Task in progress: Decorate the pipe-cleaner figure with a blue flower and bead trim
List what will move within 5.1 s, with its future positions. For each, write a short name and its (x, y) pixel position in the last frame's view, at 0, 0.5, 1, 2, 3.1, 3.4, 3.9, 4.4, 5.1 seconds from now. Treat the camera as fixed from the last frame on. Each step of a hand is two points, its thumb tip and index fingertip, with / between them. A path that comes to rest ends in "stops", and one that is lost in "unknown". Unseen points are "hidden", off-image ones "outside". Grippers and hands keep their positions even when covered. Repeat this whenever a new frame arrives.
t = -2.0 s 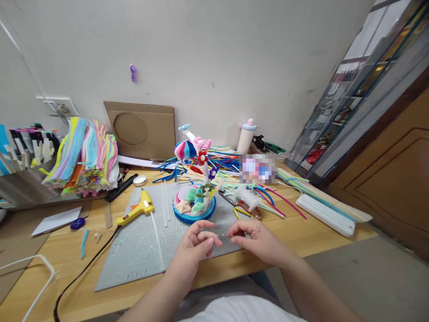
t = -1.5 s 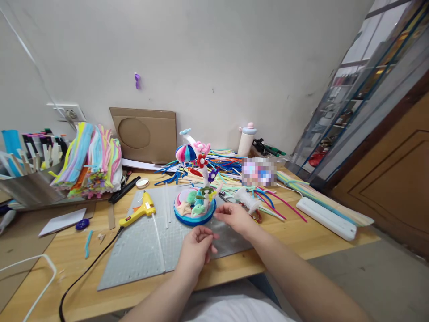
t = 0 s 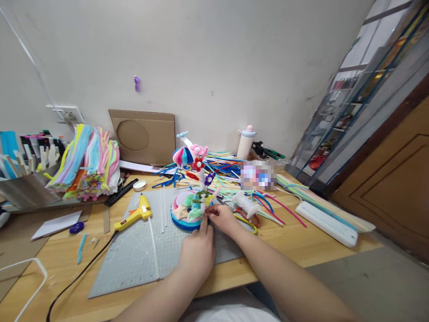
right hand: (209, 215)/(204, 214) (208, 215)/(204, 215) (207, 216)/(205, 215) (213, 216)/(209, 213) (225, 209)/(222, 212) (245, 199)/(245, 183) (252, 193)/(244, 180) (266, 200)/(254, 175) (236, 184)/(227, 183)

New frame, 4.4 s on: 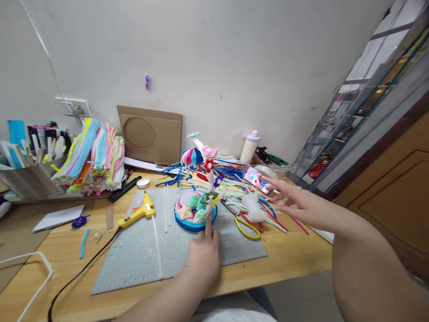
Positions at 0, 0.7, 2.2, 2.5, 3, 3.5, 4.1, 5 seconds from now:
white spool of bead trim: (253, 208) (254, 207) (266, 213) stops
right hand: (275, 204)/(263, 179) (250, 187)/(238, 185) (222, 163)/(224, 165) (212, 177)/(212, 177) (199, 186)/(200, 186) (199, 190)/(197, 189) (229, 201)/(225, 202) (255, 233)/(252, 233)

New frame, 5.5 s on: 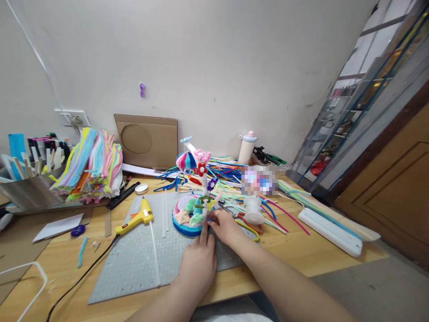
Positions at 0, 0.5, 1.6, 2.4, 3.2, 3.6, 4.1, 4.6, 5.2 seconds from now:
scissors with red and yellow handles: (241, 223) (241, 223) (241, 223) (240, 219) (244, 200) (253, 229) (252, 285) (250, 286) (264, 272)
white spool of bead trim: (253, 210) (253, 210) (262, 195) (275, 208) stops
thin strand of clear beads: (208, 220) (209, 237) (206, 246) (215, 257) (215, 255) (207, 245) (212, 246) (213, 247) (232, 243)
left hand: (209, 251)/(213, 239) (209, 241)/(209, 237) (207, 246)/(208, 252) (217, 257)/(215, 266) (220, 258)/(216, 268) (212, 252)/(213, 267) (213, 252)/(209, 272) (215, 254)/(211, 272) (236, 243)/(227, 254)
right hand: (211, 222)/(207, 218) (210, 234)/(210, 236) (265, 210)/(259, 215) (248, 224)/(249, 224) (253, 193)/(238, 205) (253, 236)/(250, 236) (262, 310)/(254, 289) (252, 310)/(252, 292) (260, 281)/(263, 281)

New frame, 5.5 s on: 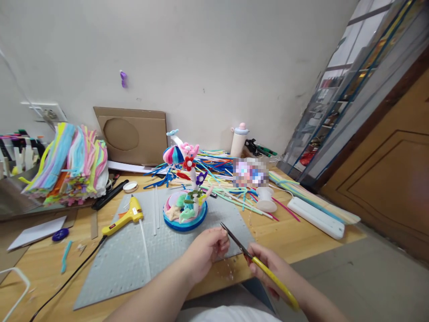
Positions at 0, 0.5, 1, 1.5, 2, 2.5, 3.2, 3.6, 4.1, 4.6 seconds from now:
yellow hot glue gun: (129, 213) (129, 213) (129, 213) (129, 213) (131, 214) (140, 231) (164, 274) (158, 276) stops
scissors with red and yellow handles: (254, 260) (231, 207) stops
thin strand of clear beads: (226, 236) (229, 247) (200, 245) (198, 259) hidden hidden (205, 248) (201, 253) (200, 256) (200, 256)
left hand: (228, 232)/(221, 242) (227, 244)/(229, 251) (209, 247)/(206, 253) (196, 260)/(195, 254) (130, 221)/(122, 212) unknown
right hand: (246, 267)/(252, 266) (233, 211)/(233, 209) (205, 246)/(197, 235) (201, 258)/(205, 263) (204, 254)/(210, 257) (206, 250)/(210, 255) (213, 246)/(214, 251) (210, 251)/(211, 255) stops

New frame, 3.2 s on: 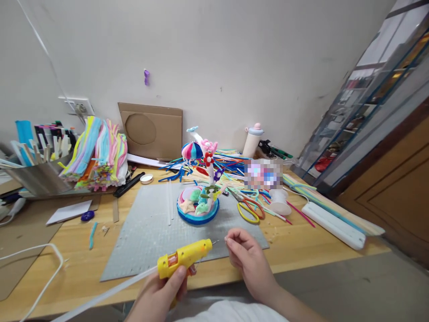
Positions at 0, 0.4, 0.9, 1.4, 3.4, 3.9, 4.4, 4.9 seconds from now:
yellow hot glue gun: (181, 259) (177, 259) (178, 260) (177, 261) hidden (150, 203) stops
thin strand of clear beads: (220, 240) (216, 243) (216, 246) (216, 246) (213, 206) stops
right hand: (228, 239)/(228, 243) (226, 243)/(226, 247) (224, 244)/(224, 248) (224, 244)/(224, 249) (215, 206)/(211, 207) stops

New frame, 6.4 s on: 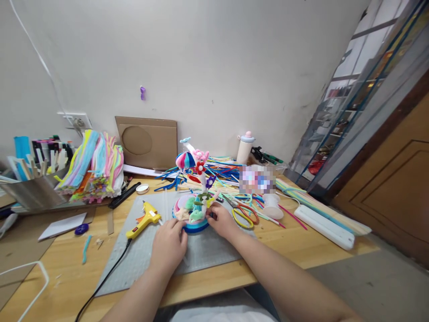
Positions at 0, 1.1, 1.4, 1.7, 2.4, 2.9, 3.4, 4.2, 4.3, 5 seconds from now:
left hand: (184, 231)/(188, 226) (181, 230)/(185, 224) (180, 230)/(185, 224) (180, 231)/(184, 225) (199, 240)/(198, 243) (198, 232)/(200, 232) (191, 232)/(191, 234) (188, 229)/(188, 234) (189, 229)/(189, 235) (193, 238)/(197, 239)

